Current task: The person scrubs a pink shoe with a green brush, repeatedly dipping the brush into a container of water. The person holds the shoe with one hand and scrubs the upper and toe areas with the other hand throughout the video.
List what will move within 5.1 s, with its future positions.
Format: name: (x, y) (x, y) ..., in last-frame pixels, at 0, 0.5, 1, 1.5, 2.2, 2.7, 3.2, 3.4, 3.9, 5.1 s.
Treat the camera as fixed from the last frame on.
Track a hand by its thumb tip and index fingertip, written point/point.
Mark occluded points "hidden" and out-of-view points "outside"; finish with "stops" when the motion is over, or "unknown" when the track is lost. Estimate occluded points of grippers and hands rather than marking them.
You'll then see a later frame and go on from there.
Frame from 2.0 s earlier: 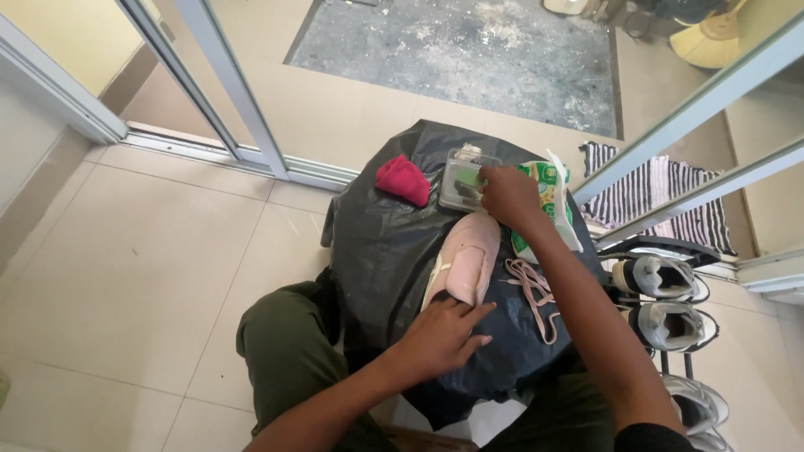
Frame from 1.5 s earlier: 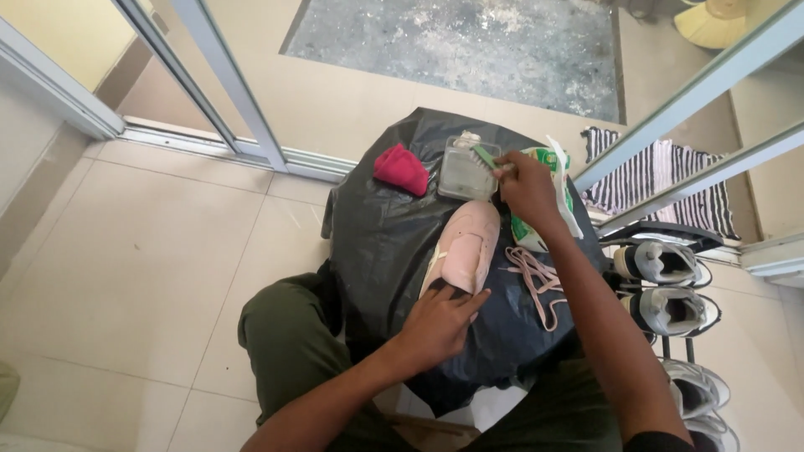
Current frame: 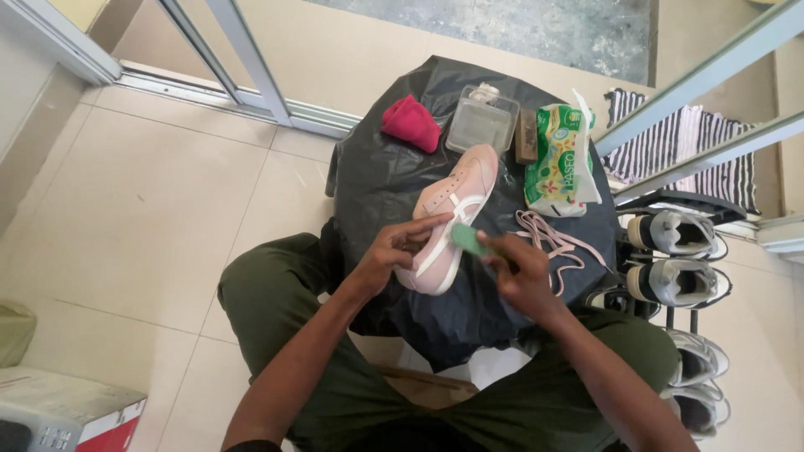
green scrubbing brush: (470, 240) (453, 285) (472, 248) (453, 284) (451, 246) (430, 271) (459, 210) (437, 241) (459, 195) (490, 171)
left hand: (410, 271)/(451, 214) (402, 270)/(441, 211) (401, 272)/(437, 214) (397, 270)/(435, 213) (405, 277)/(443, 213) (401, 277)/(435, 205) (403, 268)/(415, 223) (405, 272)/(426, 212) (408, 270)/(427, 209) (422, 275)/(441, 208)
right hand: (481, 255)/(482, 246) (468, 288)/(464, 288) (492, 261)/(483, 253) (475, 287)/(462, 291) (473, 261)/(464, 253) (466, 277)/(446, 271) (480, 224)/(465, 210) (461, 247)/(449, 241) (480, 205)/(469, 201) (510, 189)/(499, 177)

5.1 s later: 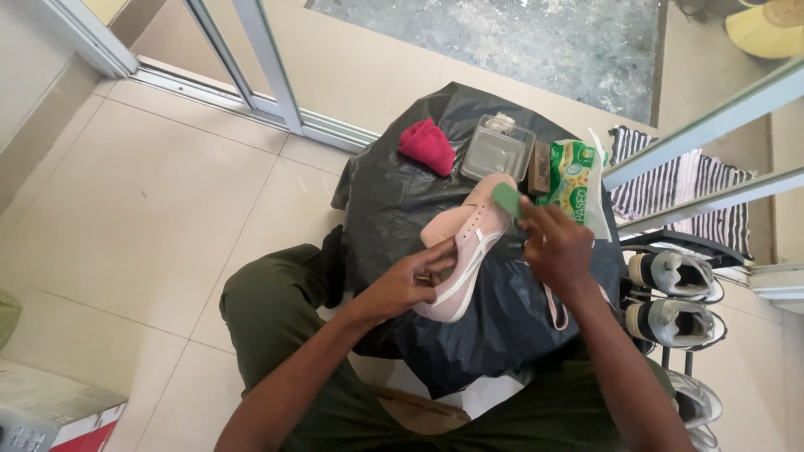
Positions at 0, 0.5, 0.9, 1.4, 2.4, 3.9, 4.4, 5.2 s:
pink sneaker: (465, 246) (469, 250) (471, 272) (468, 271) (466, 273) (444, 251) stops
green scrubbing brush: (509, 201) (515, 217) (548, 202) (502, 154) (501, 149) (516, 258) (489, 277) (486, 273)
left hand: (435, 299)/(458, 233) (430, 297)/(460, 239) (413, 308)/(462, 292) (441, 281)/(451, 235) (476, 297)/(502, 235) (455, 266)/(483, 195) (453, 267)/(493, 208) (457, 270)/(496, 212)
right hand: (527, 220)/(517, 207) (527, 235)/(523, 222) (554, 220)/(560, 206) (513, 175)/(513, 162) (510, 164)/(513, 154) (524, 283)/(518, 267) (506, 302)/(492, 284) (494, 304)/(487, 283)

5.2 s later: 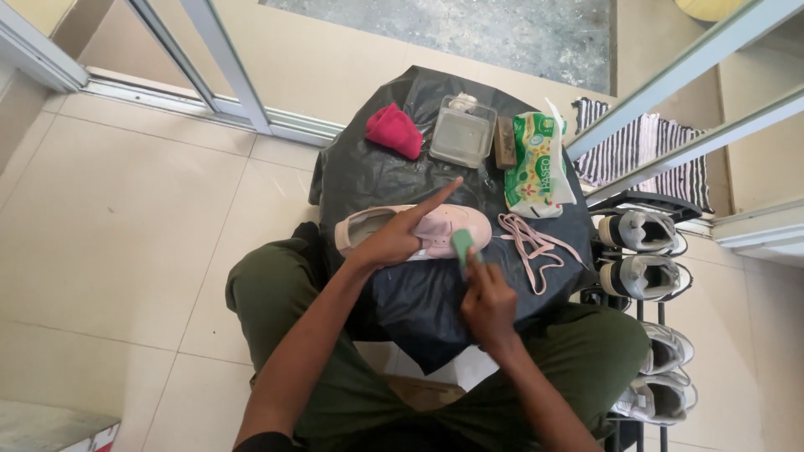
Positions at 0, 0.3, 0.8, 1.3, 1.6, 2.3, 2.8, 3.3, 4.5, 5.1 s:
green scrubbing brush: (464, 246) (479, 229) (466, 241) (464, 245) (480, 218) (464, 249) (477, 232) (493, 216) (468, 254) (475, 227)
left hand: (434, 244)/(464, 183) (433, 243)/(465, 180) (435, 243)/(468, 183) (431, 241)/(451, 206) (446, 243)/(464, 195) (435, 245)/(451, 225) stops
right hand: (474, 274)/(465, 255) (479, 254)/(480, 235) (464, 268)/(468, 246) (463, 275)/(464, 252) (476, 245)/(480, 222) (465, 279)/(465, 252) (477, 260)/(479, 236) (489, 237)/(495, 218) (461, 282)/(467, 259) (471, 253)/(477, 230)

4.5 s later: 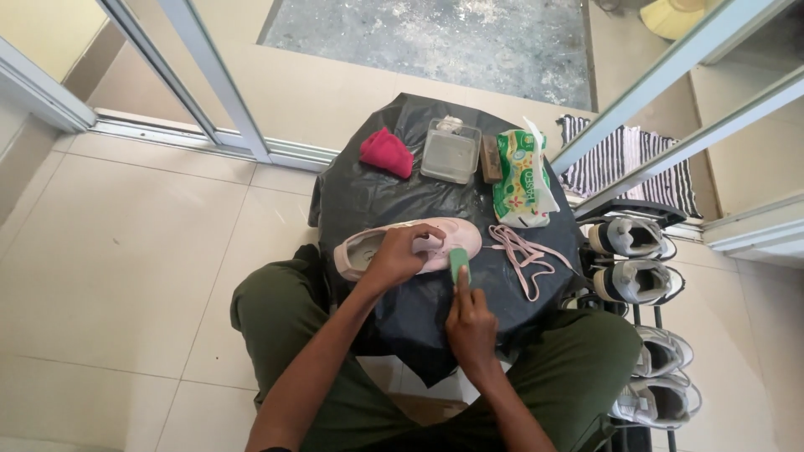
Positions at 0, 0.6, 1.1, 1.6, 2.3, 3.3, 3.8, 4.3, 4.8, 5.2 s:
pink sneaker: (410, 247) (410, 248) (409, 248) (408, 248) (409, 248) (422, 252) (427, 259) (414, 267) stops
green scrubbing brush: (460, 265) (465, 239) (459, 231) (464, 232) (442, 267) (471, 234) (506, 170) (453, 148) (459, 145) (479, 140)
left hand: (428, 255)/(444, 236) (430, 256)/(447, 236) (429, 255)/(444, 232) (428, 254)/(443, 228) (428, 251)/(439, 231) (424, 233)/(426, 214) (432, 271)/(469, 247) (410, 272)/(455, 264) (412, 260)/(407, 206) (414, 320)/(384, 284)
right hand: (455, 292)/(459, 270) (463, 264)/(468, 241) (459, 255)/(463, 232) (460, 258)/(466, 235) (437, 299)/(444, 272) (468, 265)/(474, 242) (508, 188)/(509, 168) (460, 159)/(454, 157) (467, 157)/(463, 149) (484, 157)/(480, 144)

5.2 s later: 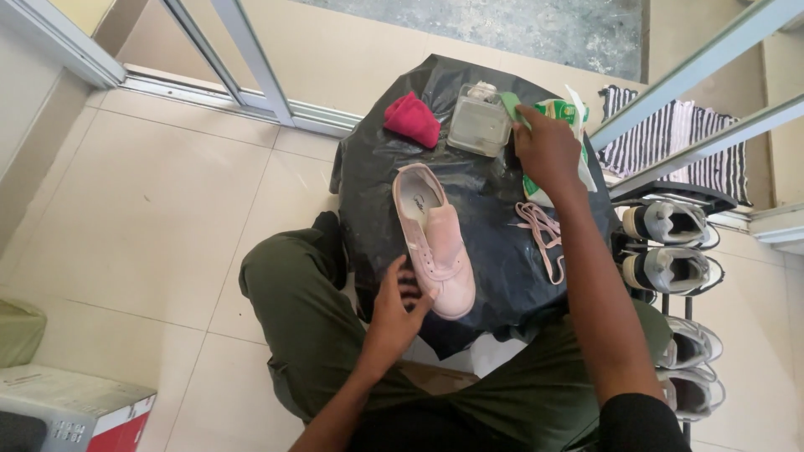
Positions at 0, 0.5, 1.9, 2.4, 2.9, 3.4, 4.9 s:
pink sneaker: (433, 241) (433, 239) (424, 226) (431, 224) (431, 226) (433, 227) (495, 218)
green scrubbing brush: (514, 108) (508, 192) (458, 260) (423, 286) (463, 271) (456, 279) (506, 262)
left hand: (431, 295)/(402, 257) (463, 329)/(416, 285) (455, 297)/(402, 255) (455, 296)/(406, 257) (458, 298)/(409, 258) (384, 249)/(385, 225) (476, 237)/(453, 196)
right hand: (517, 128)/(514, 113) (523, 209)/(519, 197) (475, 263)/(476, 268) (444, 280)/(445, 289) (486, 272)/(484, 281) (475, 280)/(475, 287) (521, 273)/(522, 263)

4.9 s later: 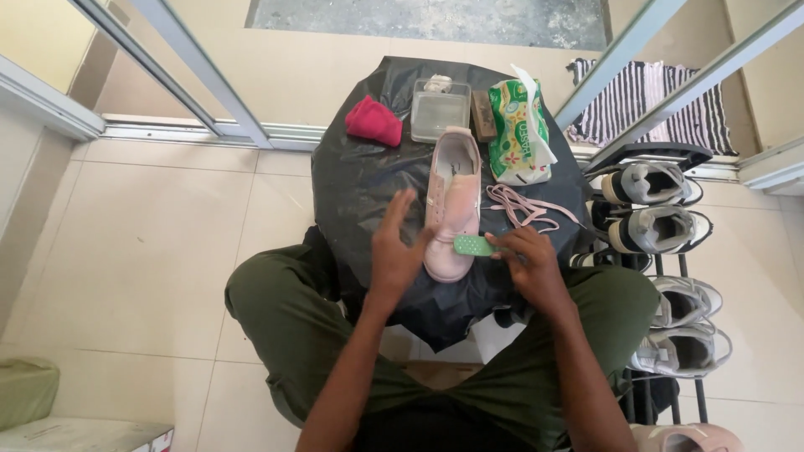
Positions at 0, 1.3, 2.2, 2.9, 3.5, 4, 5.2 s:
green scrubbing brush: (475, 246) (446, 261) (479, 264) (479, 271) (480, 276) (458, 283) (440, 286)
left hand: (436, 226)/(409, 190) (463, 277)/(419, 247) (463, 277)/(419, 250) (460, 288)/(421, 251) (450, 241)/(475, 188) (435, 250)/(465, 179) (429, 218)/(439, 204)
right hand: (491, 254)/(490, 245) (476, 256)/(462, 262) (507, 263)/(492, 267) (507, 269)/(494, 270) (496, 278)/(498, 284) (478, 284)/(473, 282) (468, 288)/(456, 276)

